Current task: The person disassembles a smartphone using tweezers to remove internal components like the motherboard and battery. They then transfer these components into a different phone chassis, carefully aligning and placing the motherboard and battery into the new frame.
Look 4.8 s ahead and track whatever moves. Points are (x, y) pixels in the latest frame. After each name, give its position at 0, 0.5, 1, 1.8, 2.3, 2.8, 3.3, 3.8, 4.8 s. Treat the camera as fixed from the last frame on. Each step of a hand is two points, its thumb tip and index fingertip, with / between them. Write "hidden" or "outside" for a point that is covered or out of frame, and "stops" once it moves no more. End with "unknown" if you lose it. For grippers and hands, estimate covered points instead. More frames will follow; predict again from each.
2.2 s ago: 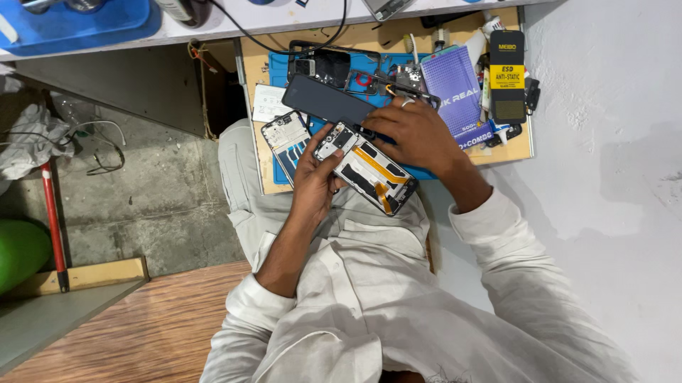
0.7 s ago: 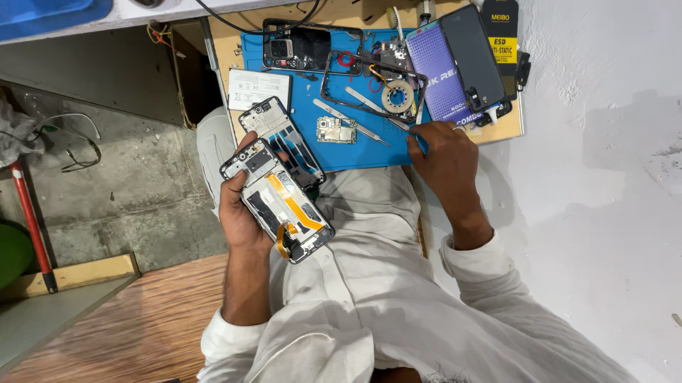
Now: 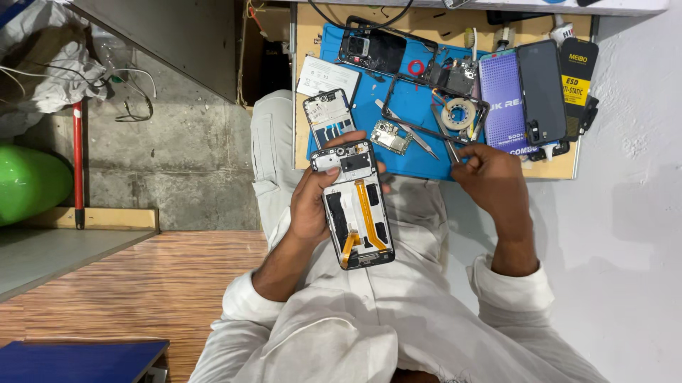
phone chassis with orange flex cables: (354, 204) (349, 206) (350, 221) (365, 225) (366, 227) (369, 221) (365, 223) (368, 223) (370, 228)
curved-tip metal tweezers: (452, 152) (484, 189) (588, 197) (487, 217) (482, 220) (456, 240) (443, 242) (437, 240) (421, 258)
left hand: (333, 171)/(361, 134) (326, 164)/(360, 133) (332, 177)/(372, 146) (359, 213)/(369, 154) (345, 205)/(364, 148) (362, 220)/(362, 160) (361, 229)/(359, 167) (366, 230)/(358, 167) (342, 236)/(362, 168)
right hand: (456, 170)/(460, 157) (509, 209)/(498, 206) (532, 222)/(529, 211) (427, 206)/(438, 193) (448, 220)/(433, 195) (397, 228)/(405, 211) (379, 226)/(391, 213) (376, 226)/(388, 216) (365, 228)/(370, 224)

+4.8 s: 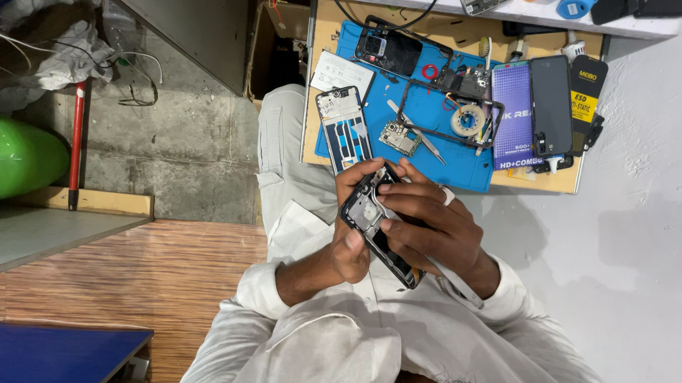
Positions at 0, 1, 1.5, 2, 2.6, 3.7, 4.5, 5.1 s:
phone chassis with orange flex cables: (384, 226) (376, 231) (379, 244) (381, 241) (359, 222) (338, 150) (323, 163) (320, 167)
curved-tip metal tweezers: (435, 259) (507, 231) (488, 255) (495, 230) (465, 167) (527, 204) (472, 263) (466, 264)
left hand: (357, 232)/(378, 165) (333, 209)/(404, 176) (330, 202)/(407, 187) (341, 183)/(412, 176) (382, 125)/(424, 186) (363, 172)/(376, 121) (351, 195)/(376, 145) (351, 200)/(375, 155)
right hand: (378, 226)/(384, 222) (452, 217)/(456, 202) (409, 219)/(439, 213) (427, 201)/(448, 194) (421, 146)/(407, 136) (487, 179)/(481, 163) (413, 231)/(434, 229) (404, 235)/(427, 230)

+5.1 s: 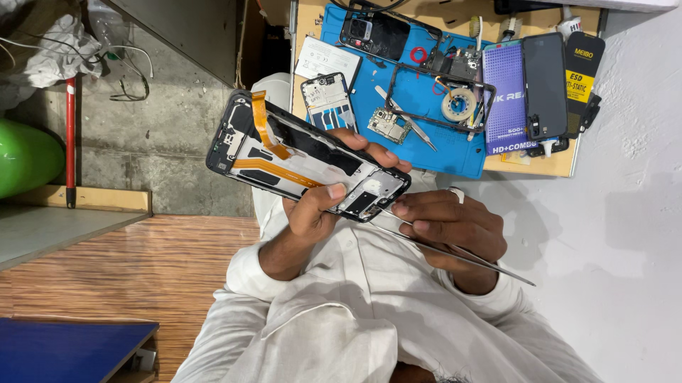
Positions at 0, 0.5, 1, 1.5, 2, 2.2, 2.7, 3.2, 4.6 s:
phone chassis with orange flex cables: (307, 157) (304, 160) (308, 162) (307, 162) (312, 153) (310, 152) (310, 157) (309, 156) (317, 231)
curved-tip metal tweezers: (456, 252) (447, 252) (456, 223) (448, 217) (449, 231) (445, 216) (444, 210) (447, 218) (438, 216)
left hand: (339, 191)/(363, 144) (339, 192)/(363, 146) (342, 196)/(368, 147) (340, 199)/(369, 151) (341, 188)/(368, 143) (340, 189)/(370, 144) (345, 196)/(375, 151) (344, 196)/(377, 152) (356, 244)/(378, 220)
right hand: (395, 225)/(416, 219) (391, 219)/(408, 219) (414, 213)/(422, 203) (413, 213)/(422, 204) (399, 213)/(415, 211) (414, 206)/(418, 202) (416, 206)/(421, 200) (413, 212)/(418, 203) (415, 221)/(422, 211)

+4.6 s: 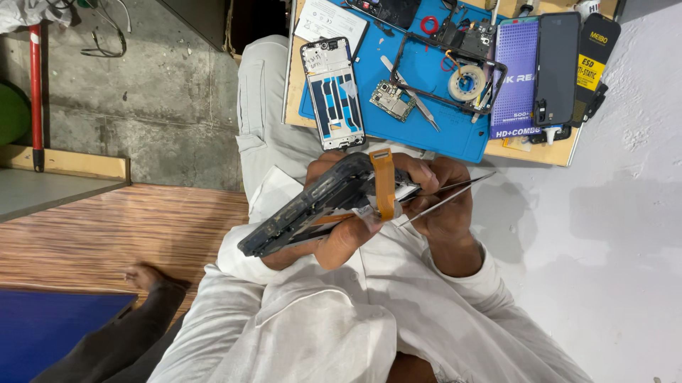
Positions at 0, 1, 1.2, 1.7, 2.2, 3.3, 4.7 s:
phone chassis with orange flex cables: (325, 207) (329, 215) (323, 228) (315, 174) (305, 206) (356, 303) (302, 202)
curved-tip metal tweezers: (445, 199) (453, 209) (461, 220) (479, 218) (425, 252) (443, 294) (460, 240)
left hand: (367, 223)/(391, 198) (380, 225)/(403, 206) (374, 225)/(411, 186) (362, 204)/(397, 164) (357, 193)/(355, 142) (400, 264)/(383, 264) (354, 196)/(336, 147)
right hand: (421, 203)/(429, 193) (416, 216)/(428, 205) (418, 223)/(430, 212) (450, 211)/(452, 203) (375, 196)/(395, 178) (397, 234)/(408, 233) (389, 195)/(404, 190)

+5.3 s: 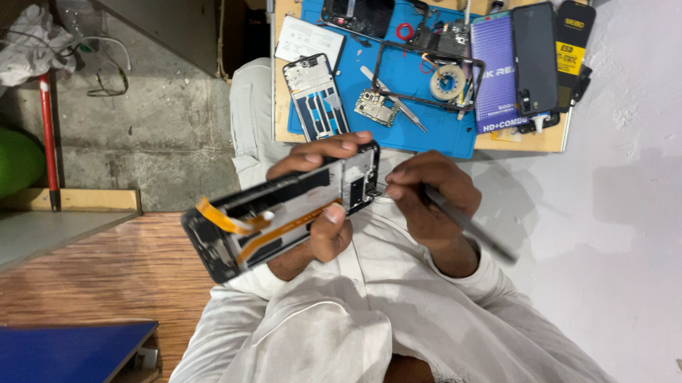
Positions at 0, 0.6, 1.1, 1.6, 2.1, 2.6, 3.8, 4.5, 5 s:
phone chassis with orange flex cables: (286, 211) (269, 155) (266, 179) (267, 214) (267, 221) (262, 231) (329, 193) (364, 216) (354, 219)
curved-tip metal tweezers: (460, 220) (470, 200) (450, 217) (446, 226) (443, 225) (427, 244) (449, 160) (461, 147) (483, 170)
left hand: (336, 204)/(313, 162) (297, 160)/(286, 103) (312, 181)/(282, 121) (338, 207)/(284, 154) (338, 209)/(280, 158) (330, 220)/(273, 165) (380, 261)/(334, 148) (337, 160)/(344, 123) (357, 171)/(363, 155)
right hand: (396, 188)/(404, 179) (442, 198)/(424, 177) (393, 209)/(402, 189) (378, 211)/(398, 195) (379, 214)/(397, 197) (363, 218)/(377, 213) (405, 151)/(398, 143) (401, 153)/(402, 142) (441, 160)/(428, 145)

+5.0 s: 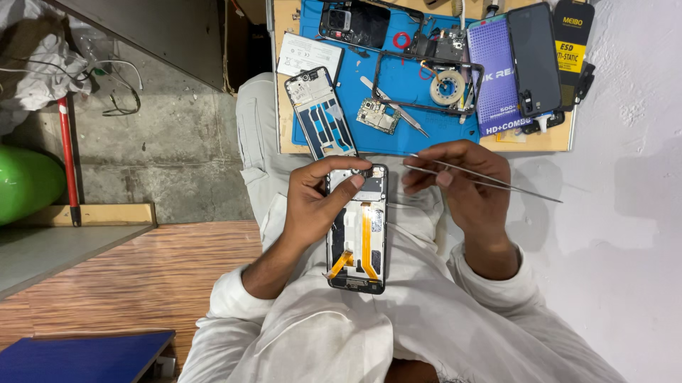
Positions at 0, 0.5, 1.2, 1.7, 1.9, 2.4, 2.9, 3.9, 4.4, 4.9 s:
phone chassis with orange flex cables: (357, 228) (358, 229) (356, 241) (349, 251) (346, 253) (336, 265) (333, 270) (332, 269) (334, 265) (325, 204)
curved-tip metal tweezers: (482, 179) (473, 201) (475, 214) (473, 219) (476, 221) (479, 216) (471, 244) (465, 251) (486, 200) (532, 72)
left hand: (359, 181)/(365, 165) (361, 187)/(363, 169) (364, 203)/(362, 172) (356, 203)/(361, 182) (355, 207)/(362, 185) (355, 203)/(363, 195) (356, 206)/(362, 198) (355, 205)/(363, 197) (351, 198)/(360, 191) (307, 150)/(310, 136)
right hand: (440, 170)/(428, 155) (419, 206)/(424, 181) (410, 211)/(423, 192) (403, 218)/(413, 201) (400, 220)/(415, 208) (401, 229)/(408, 211) (393, 239)/(406, 229) (393, 232)/(405, 230) (423, 205)/(437, 184) (495, 92)/(511, 113)

